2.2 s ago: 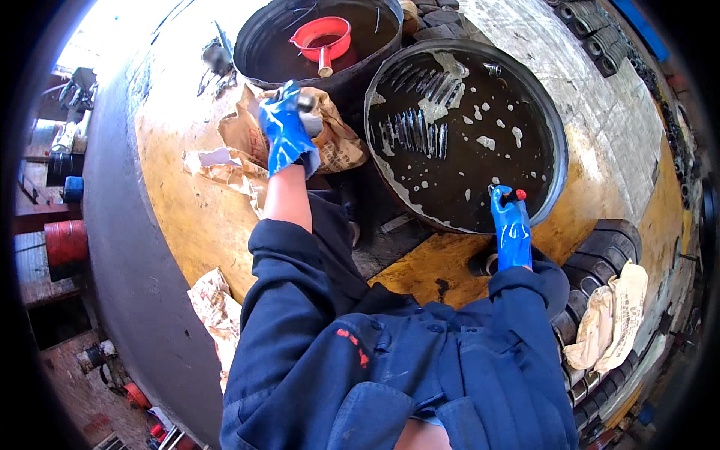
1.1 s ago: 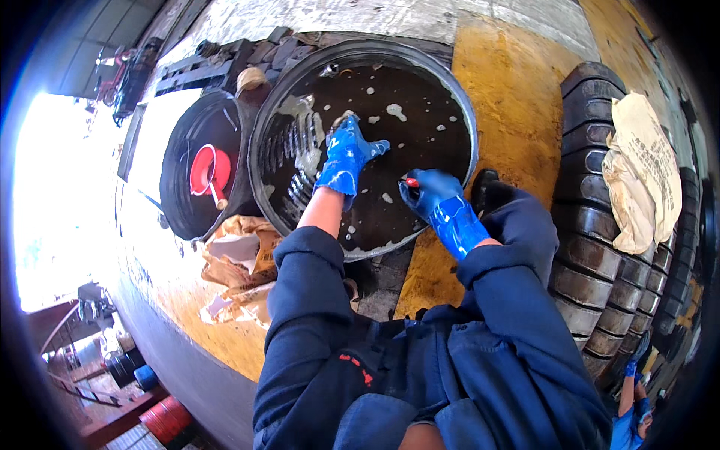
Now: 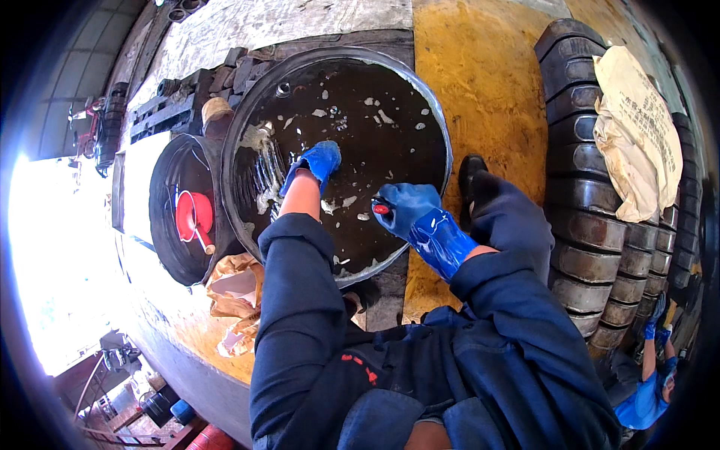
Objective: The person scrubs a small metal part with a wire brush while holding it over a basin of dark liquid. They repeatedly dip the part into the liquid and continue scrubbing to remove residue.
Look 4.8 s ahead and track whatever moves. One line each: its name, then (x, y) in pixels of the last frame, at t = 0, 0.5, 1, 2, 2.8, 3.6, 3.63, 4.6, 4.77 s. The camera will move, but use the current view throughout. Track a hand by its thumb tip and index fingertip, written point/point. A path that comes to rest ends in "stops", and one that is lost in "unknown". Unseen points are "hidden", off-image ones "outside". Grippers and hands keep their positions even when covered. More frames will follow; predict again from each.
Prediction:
brush with red-tipped handle: (380, 207) (376, 207) (375, 216) (371, 220) (366, 218) (359, 181) (352, 191) (364, 181) (361, 183)
hollow metal cylinder: hidden hidden hidden hidden hidden (310, 211) (307, 215) (343, 227) (336, 224)
left hand: (332, 158)/(332, 153) (335, 162)/(333, 148) (354, 129)/(354, 110) (359, 124)/(352, 113) (361, 124)/(348, 123) (311, 204)/(331, 215) (308, 206)/(329, 215) (353, 220)/(347, 230) (332, 212)/(345, 221)
right hand: (378, 208)/(385, 199) (377, 208)/(384, 199) (380, 212)/(387, 206) (374, 218)/(383, 206) (374, 217)/(380, 205) (346, 193)/(348, 196) (339, 203)/(341, 205) (350, 190)/(365, 193) (348, 191)/(364, 194)

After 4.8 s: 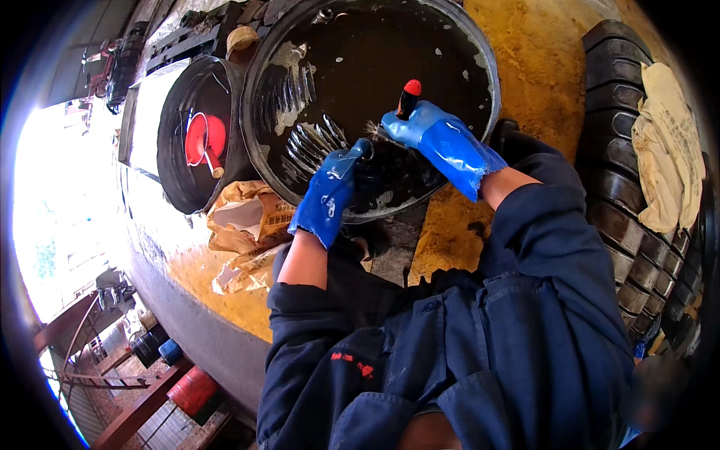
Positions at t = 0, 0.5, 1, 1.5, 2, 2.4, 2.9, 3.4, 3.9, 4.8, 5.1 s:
brush with red-tipped handle: (401, 115) (402, 114) (390, 126) (389, 131) (397, 128) (397, 125) (410, 127) (408, 114) (400, 112) (407, 118) (419, 106)
hollow metal cylinder: (364, 154) (364, 162) (356, 160) (356, 163) (366, 160) (366, 154) (377, 169) (379, 155) (370, 155) (372, 148) (376, 143)
left hand: (363, 141)/(374, 154) (372, 161)/(374, 161) (371, 160)/(375, 159) (372, 169)/(367, 160) (372, 166)/(363, 149) (367, 164)/(366, 137) (388, 168)/(389, 171) (372, 166)/(370, 155) (366, 165)/(363, 149) (391, 156)/(371, 138) (374, 147)/(370, 136)
right hand: (386, 120)/(402, 128) (384, 122)/(393, 135) (373, 132)/(380, 139) (371, 140)/(383, 146) (384, 136)/(397, 140) (382, 133)/(396, 136) (403, 131)/(415, 136) (394, 119)/(406, 123) (385, 120)/(393, 125) (392, 126)/(398, 134) (404, 114)/(413, 115)

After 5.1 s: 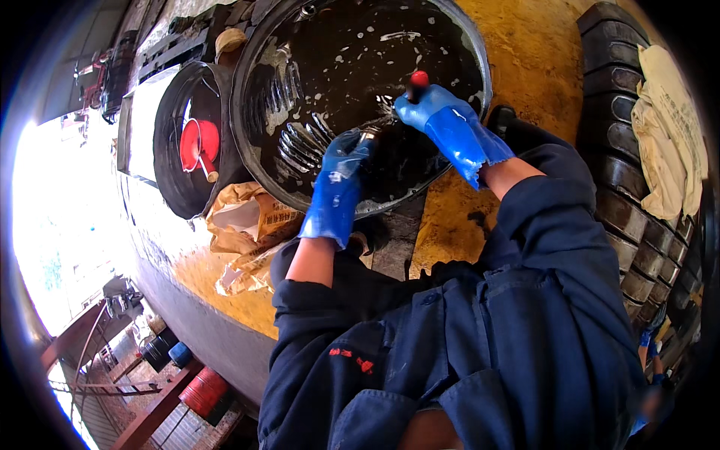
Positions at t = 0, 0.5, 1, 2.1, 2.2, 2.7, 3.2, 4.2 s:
brush with red-tipped handle: (409, 98) (395, 88) (403, 93) (400, 115) (408, 108) (395, 109) (388, 110) (408, 112)
hollow metal cylinder: (367, 138) (348, 147) (336, 155) (352, 154) (336, 156) (334, 156) (341, 156) (375, 146)
left hand: (365, 142)/(360, 131) (325, 129)/(342, 125) (316, 135)/(342, 137) (341, 144)/(345, 132) (323, 144)/(331, 133) (315, 142)/(327, 129) (324, 134)/(345, 138) (393, 148)/(374, 116)
right hand: (394, 107)/(403, 108) (381, 81)/(380, 87) (388, 100)/(401, 107) (380, 114)/(394, 120) (390, 109)/(409, 114) (379, 93)/(380, 101) (367, 120)/(368, 122) (394, 118)/(409, 122)

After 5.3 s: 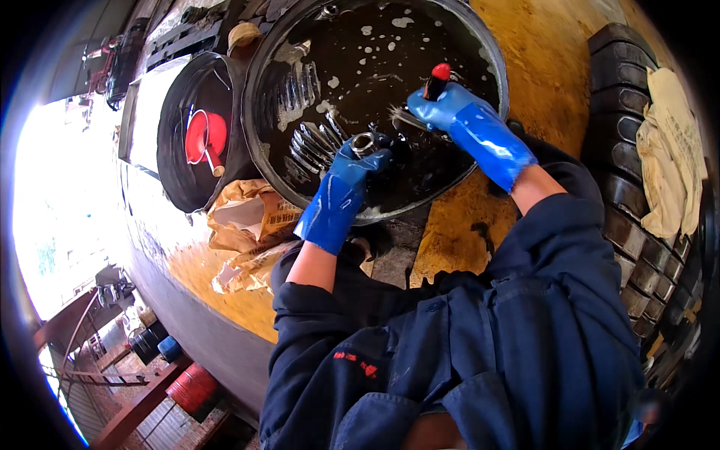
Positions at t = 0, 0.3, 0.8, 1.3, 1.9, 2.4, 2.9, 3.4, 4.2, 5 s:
brush with red-tipped handle: (426, 97) (404, 109) (421, 109) (399, 125) (429, 114) (407, 125) (400, 126) (426, 103) (431, 101) (445, 123)
hollow metal cylinder: (363, 146) (367, 153) (367, 158) (371, 162) (355, 144) (359, 144) (367, 156) (374, 157) hidden (300, 115)
left hand: (384, 152)/(385, 139) (396, 168)/(392, 150) (387, 176)/(387, 153) (383, 180)/(386, 153) (360, 152)/(353, 128) (351, 150)/(358, 122) (386, 165)/(387, 153) (391, 171)/(385, 151) (403, 173)/(385, 157) (324, 113)/(299, 100)
right hand: (410, 101)/(416, 108) (383, 117)/(396, 124) (406, 118)/(405, 118) (385, 137)/(395, 138) (415, 116)/(428, 126) (395, 110)/(397, 121) (391, 138)/(378, 130) (408, 108)/(417, 110) (418, 100)/(435, 114) (436, 124)/(439, 121)

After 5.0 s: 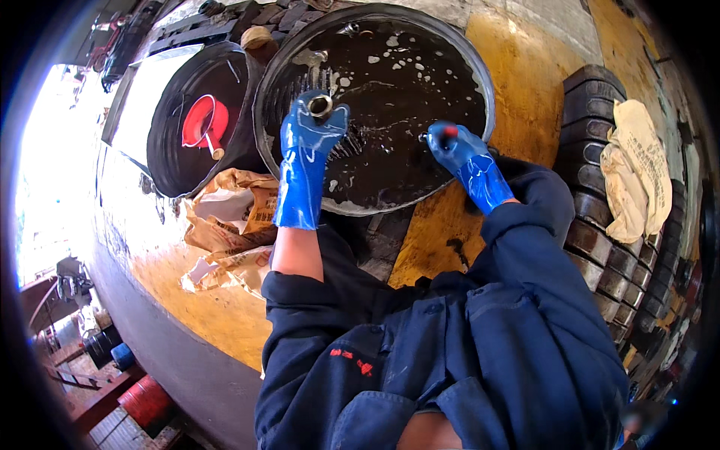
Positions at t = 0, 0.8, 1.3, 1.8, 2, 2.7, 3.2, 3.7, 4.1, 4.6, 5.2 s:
brush with red-tipped handle: (440, 136) (453, 132) stops
hollow metal cylinder: (319, 108) (281, 111) (286, 109) stops
left hand: (342, 110)/(321, 95) (300, 105)/(282, 103) (304, 103)/(286, 100) (305, 102)/(288, 100) (305, 103)/(289, 101) stops

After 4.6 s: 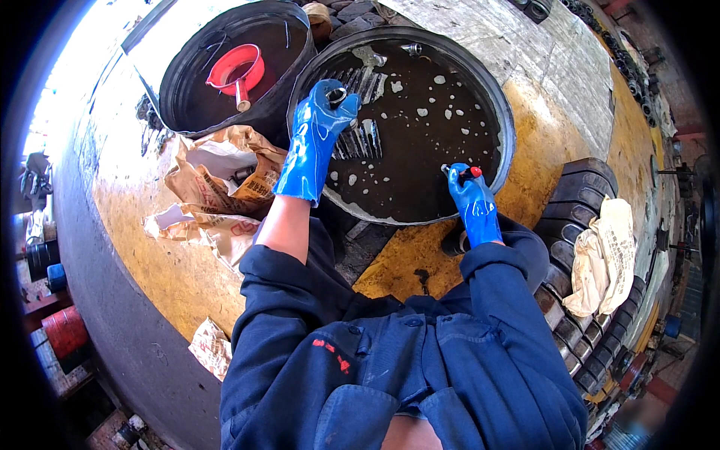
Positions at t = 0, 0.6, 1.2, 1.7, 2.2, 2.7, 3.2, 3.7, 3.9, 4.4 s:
brush with red-tipped handle: (464, 173) (465, 174) (463, 171) (466, 173) (452, 172) (444, 175) (446, 185) (441, 169) (455, 154) (433, 155)
hollow metal cylinder: (335, 97) (336, 97) (319, 104) hidden hidden hidden hidden hidden hidden hidden
hollow metal cylinder: hidden hidden hidden hidden hidden hidden hidden (384, 102) (374, 139) (378, 160)
left hand: (357, 99)/(338, 87) (358, 100)/(339, 87) (328, 97)/(319, 93) (240, 170)/(235, 166) (283, 95)/(284, 91) (375, 73)/(358, 59) (377, 75)/(372, 58) (377, 89)/(384, 101) (365, 123)/(378, 137) (374, 147)/(386, 159)
right hand: (454, 171)/(455, 169) (454, 172)/(454, 169) (449, 170)/(449, 170) (453, 171)/(454, 169) (445, 170)/(447, 175) (441, 172)/(447, 174) (445, 179)/(450, 180) (438, 169)/(442, 173) (441, 146)/(435, 153) (421, 155)/(414, 154)

